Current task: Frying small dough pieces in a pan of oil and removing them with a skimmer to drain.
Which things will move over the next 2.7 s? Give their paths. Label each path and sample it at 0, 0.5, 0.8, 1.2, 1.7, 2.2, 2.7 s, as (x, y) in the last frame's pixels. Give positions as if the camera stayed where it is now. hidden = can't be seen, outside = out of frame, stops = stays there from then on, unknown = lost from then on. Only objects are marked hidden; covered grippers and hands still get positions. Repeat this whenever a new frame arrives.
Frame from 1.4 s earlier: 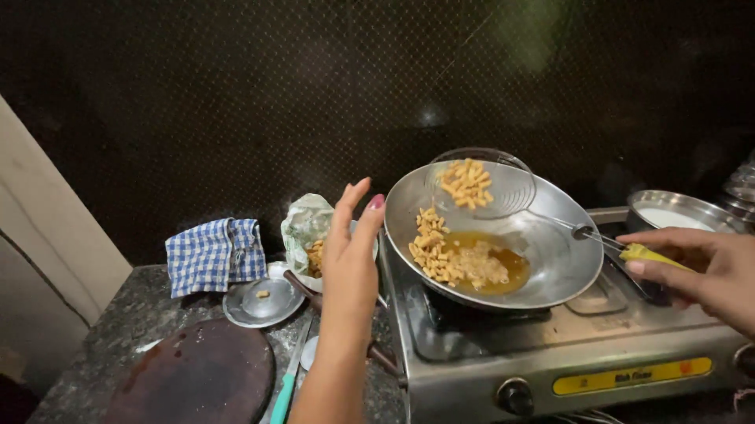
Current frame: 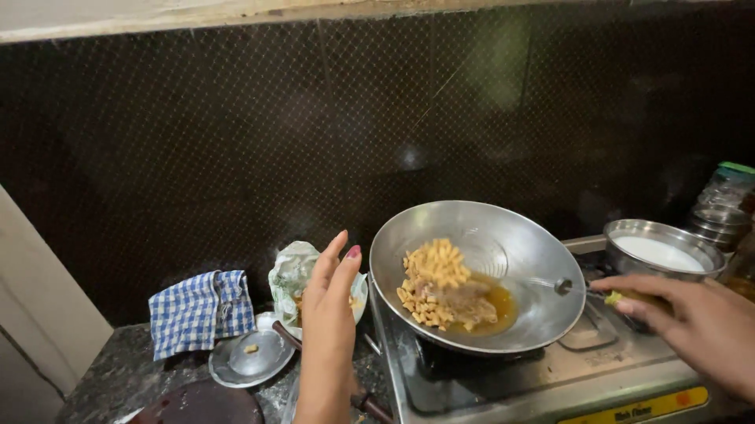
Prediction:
wire skimmer with yellow handle: (493, 269) (487, 246) (489, 265) (488, 264) (480, 252) (485, 271) (504, 262)
scoop of golden fried dough pieces: (439, 261) (430, 233) (434, 258) (433, 253) (421, 240) (429, 264) (444, 247)

